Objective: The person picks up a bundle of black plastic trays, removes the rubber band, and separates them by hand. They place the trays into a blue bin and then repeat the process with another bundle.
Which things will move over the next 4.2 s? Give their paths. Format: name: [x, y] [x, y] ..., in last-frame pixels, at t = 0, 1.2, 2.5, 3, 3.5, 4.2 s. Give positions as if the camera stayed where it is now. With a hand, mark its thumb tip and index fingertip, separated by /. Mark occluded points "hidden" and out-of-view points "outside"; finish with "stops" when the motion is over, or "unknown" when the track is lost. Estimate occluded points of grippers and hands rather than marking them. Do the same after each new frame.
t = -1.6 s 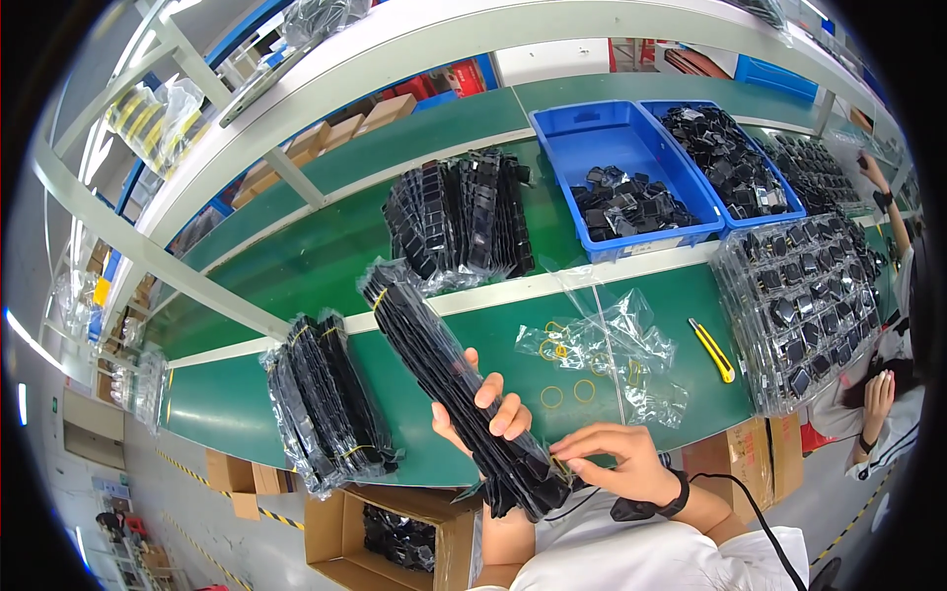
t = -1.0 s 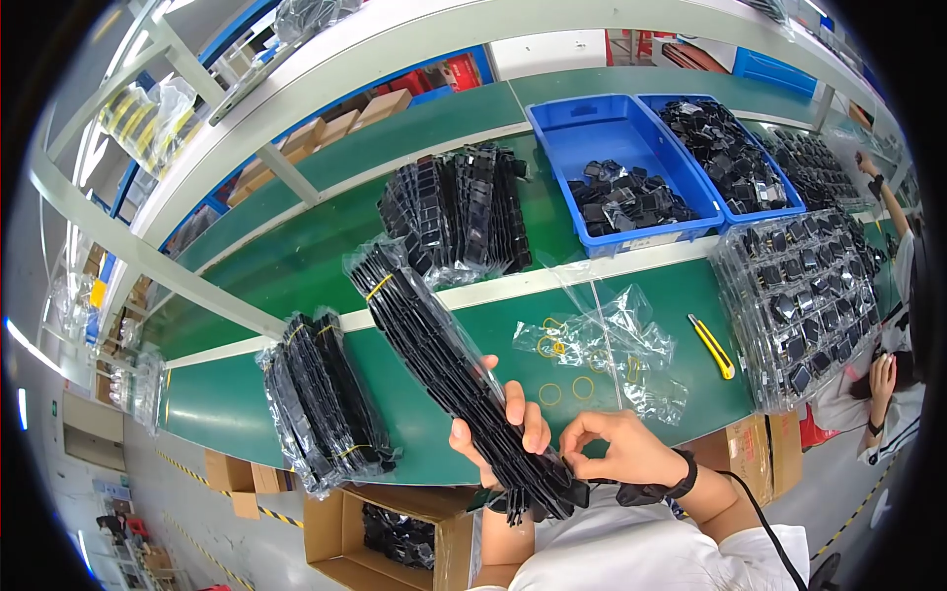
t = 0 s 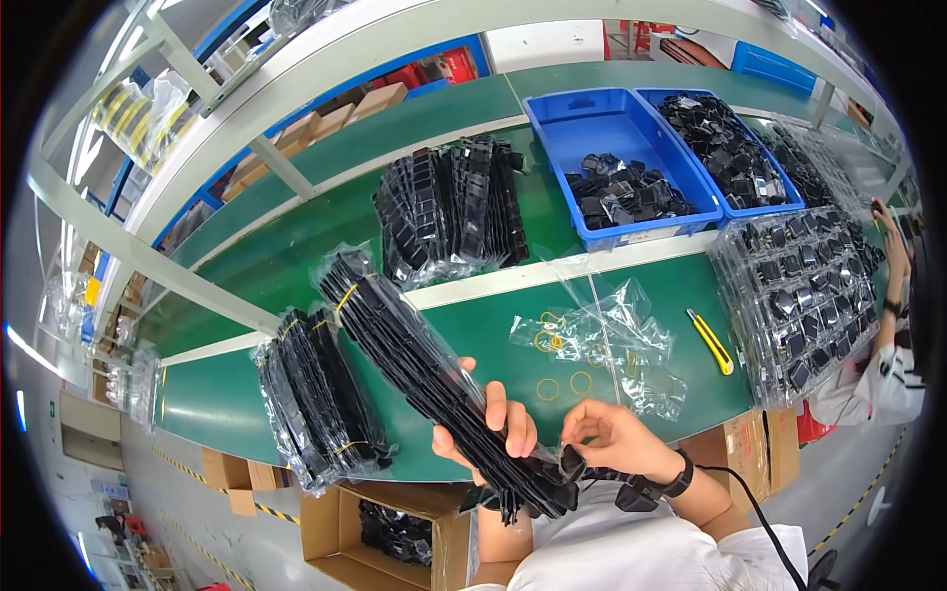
bundle of black plastic tray strips: [441, 387] [425, 390] [412, 399] [411, 402] [438, 400] [493, 391]
yellow rubber band: [346, 298] [320, 313] [317, 342] [335, 331] [353, 321] [432, 304]
left hand: [429, 431]/[465, 353] [414, 435]/[441, 357] [397, 428]/[412, 360] unknown
right hand: [573, 455]/[565, 435] [578, 427]/[561, 426] [551, 472]/[547, 434] [556, 473]/[547, 466] [553, 495]/[544, 475] [571, 419]/[570, 410]

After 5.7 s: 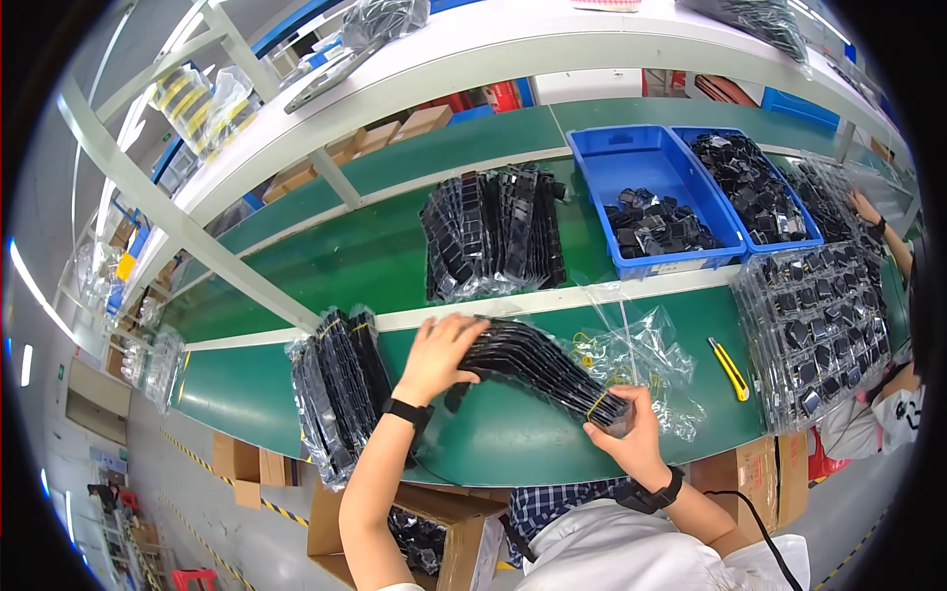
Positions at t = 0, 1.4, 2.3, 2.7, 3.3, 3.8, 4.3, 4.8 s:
bundle of black plastic tray strips: [533, 362] [513, 382] [503, 378] [495, 380] [480, 384] [474, 387] [460, 392] [473, 403]
yellow rubber band: [596, 405] [547, 461] [536, 452] [533, 456] [532, 469] [550, 462] hidden hidden
left hand: [473, 376]/[485, 323] [532, 418]/[551, 422] [516, 412]/[534, 424] [511, 411]/[536, 421] [492, 408]/[525, 414] [478, 410]/[518, 414] [460, 419]/[495, 418] [474, 441]/[513, 425]
right hand: [586, 429]/[613, 393] [564, 474]/[566, 451] [552, 453]/[551, 442] [545, 463]/[554, 453] [544, 476]/[552, 467] [559, 472]/[556, 465] [587, 443]/[585, 439] [597, 396]/[583, 371]

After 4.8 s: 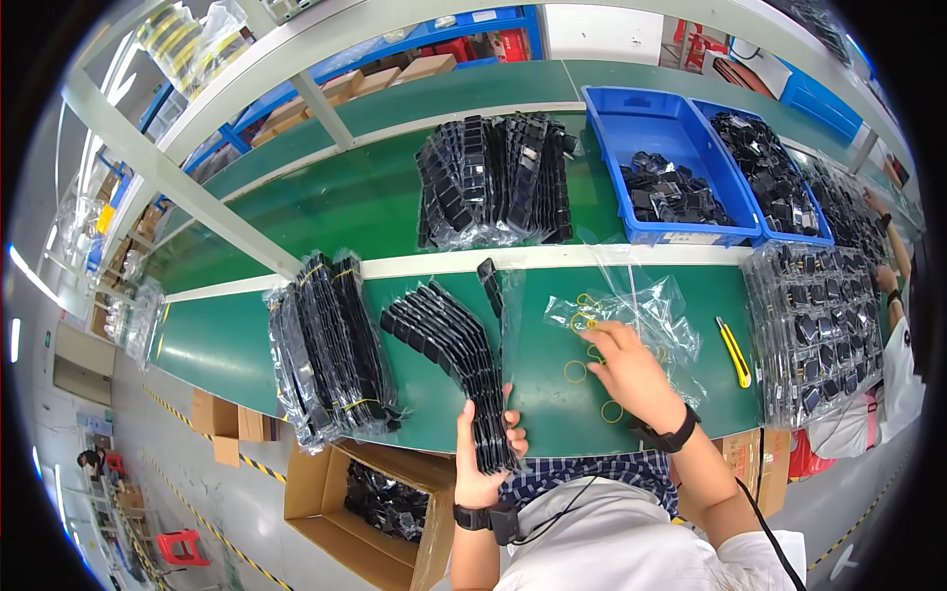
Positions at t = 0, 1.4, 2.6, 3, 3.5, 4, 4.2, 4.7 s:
bundle of black plastic tray strips: [466, 362] [477, 361] [447, 135] [451, 179] [433, 190] [427, 216] stops
left hand: [465, 404]/[507, 389] [483, 402]/[527, 399] [448, 99]/[467, 112] [461, 152]/[465, 180] [544, 134]/[513, 113] [526, 138]/[503, 121] [523, 133]/[497, 117] [535, 148]/[539, 133]
right hand: [600, 365]/[588, 337] [718, 385]/[715, 400] [697, 381]/[690, 383] [687, 365]/[679, 364] [680, 347]/[671, 347] [681, 341]/[672, 337] stops

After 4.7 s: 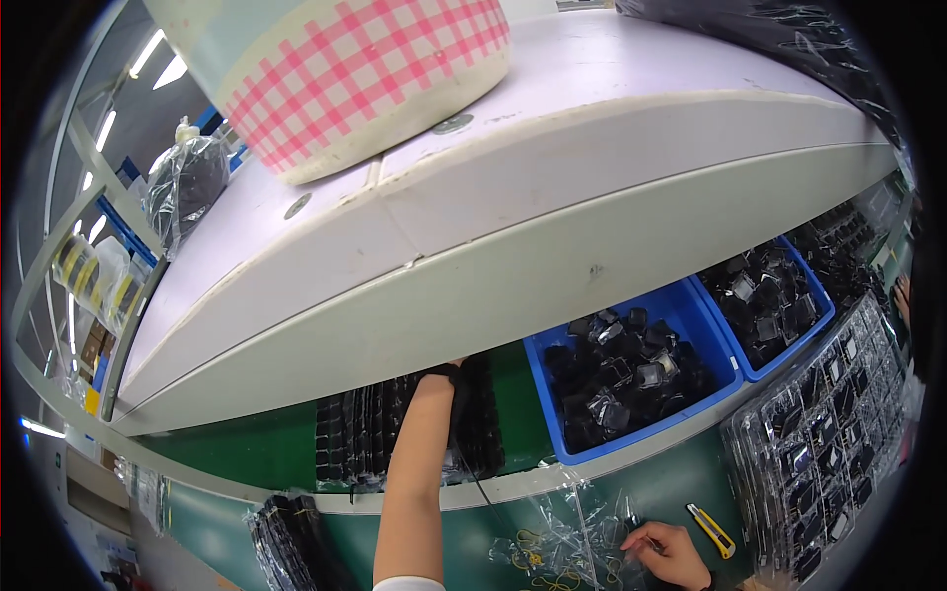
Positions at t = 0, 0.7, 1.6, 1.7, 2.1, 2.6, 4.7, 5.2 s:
bundle of black plastic tray strips: [370, 428] [379, 424] [379, 439] [372, 440] [366, 410] stops
bundle of black plastic tray strips: [303, 544] [303, 544] [303, 544] [303, 544] [303, 544] [317, 562] [423, 568] [412, 584]
left hand: [466, 322]/[467, 302] [501, 334]/[497, 306] [472, 288]/[468, 290] [460, 289]/[457, 289] [468, 449]/[471, 431] outside outside outside
right hand: [635, 548]/[627, 547] [639, 546]/[631, 544] [642, 546]/[631, 543] [638, 547]/[629, 545] [633, 542]/[631, 512] [634, 567]/[642, 528] outside outside

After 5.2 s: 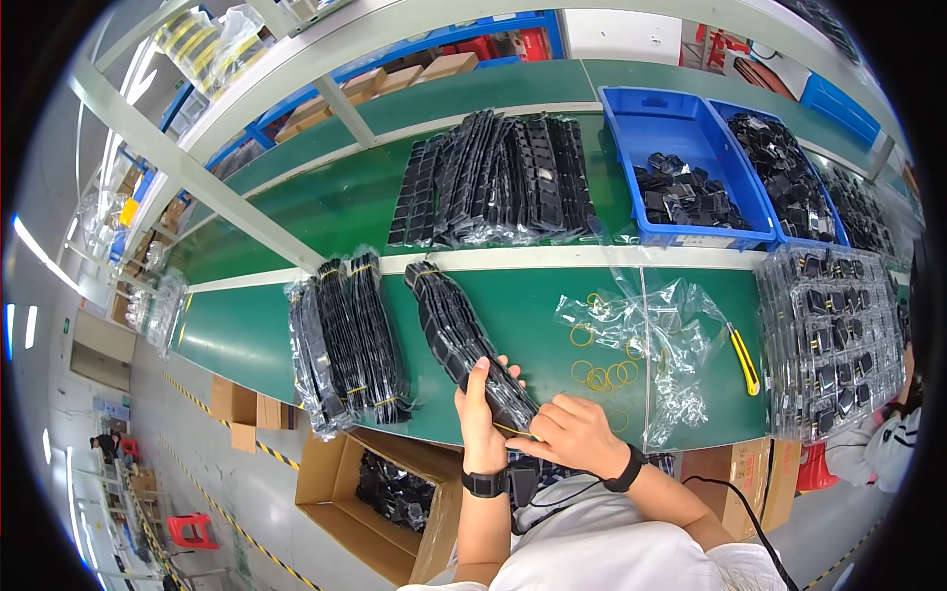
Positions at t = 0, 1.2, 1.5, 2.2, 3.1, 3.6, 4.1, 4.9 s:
bundle of black plastic tray strips: [465, 352] [441, 359] [456, 361] [566, 360] [515, 343] [506, 348] [496, 363] [494, 351]
yellow rubber band: [511, 431] [602, 373] hidden hidden hidden hidden hidden hidden
yellow rubber band: [423, 275] [403, 285] [423, 282] [617, 338] [580, 382] [553, 395] [533, 432] [522, 439]
left hand: [478, 358]/[499, 360] [441, 373]/[468, 370] [469, 386]/[487, 385] [491, 406]/[468, 363] [474, 392]/[459, 394] [506, 391]/[536, 394] [480, 382]/[536, 377] [498, 378]/[521, 386]
right hand: [519, 440]/[547, 432] [604, 373]/[609, 371] [635, 360]/[621, 344] [626, 420]/[658, 283] [569, 408]/[601, 374] [548, 425]/[581, 384] [570, 422]/[574, 420] [544, 437]/[544, 428]

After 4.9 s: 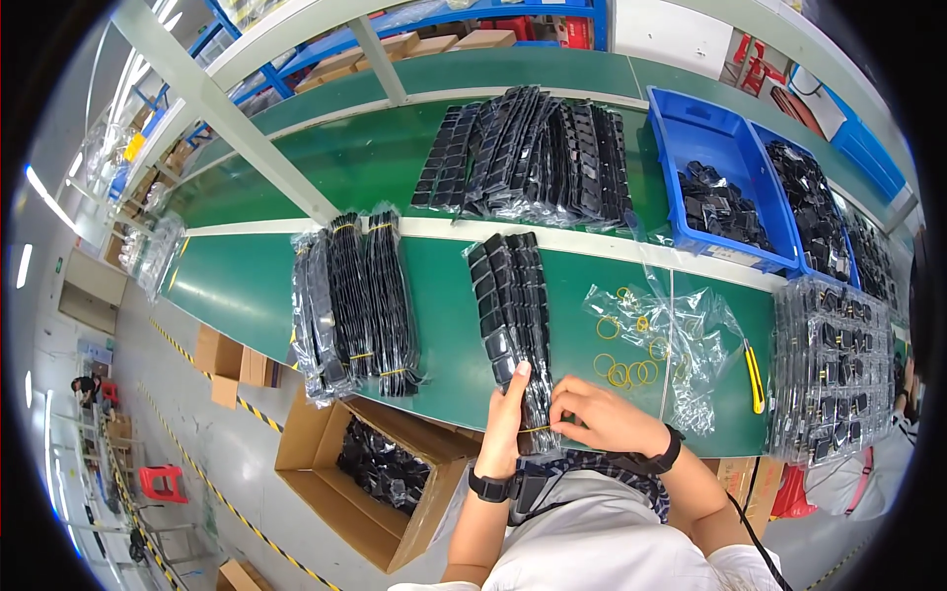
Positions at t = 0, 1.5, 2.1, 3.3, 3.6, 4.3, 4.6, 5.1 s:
bundle of black plastic tray strips: [515, 332] [463, 336] [489, 345] [493, 357] [495, 356] [498, 357] stops
yellow rubber band: [536, 428] hidden [624, 376] hidden hidden hidden hidden hidden
left hand: [518, 361]/[538, 372] [446, 347]/[490, 349] [472, 365]/[527, 361] [485, 379]/[530, 380] [490, 381]/[535, 382] [496, 383]/[536, 382] [498, 382]/[538, 384] [506, 382]/[542, 385]
right hand: [559, 429]/[560, 419] [564, 438]/[590, 449] [629, 376]/[634, 369] [549, 455]/[551, 450] [542, 448]/[548, 448] [554, 440]/[555, 439] [562, 438]/[572, 432] [563, 440]/[558, 422]

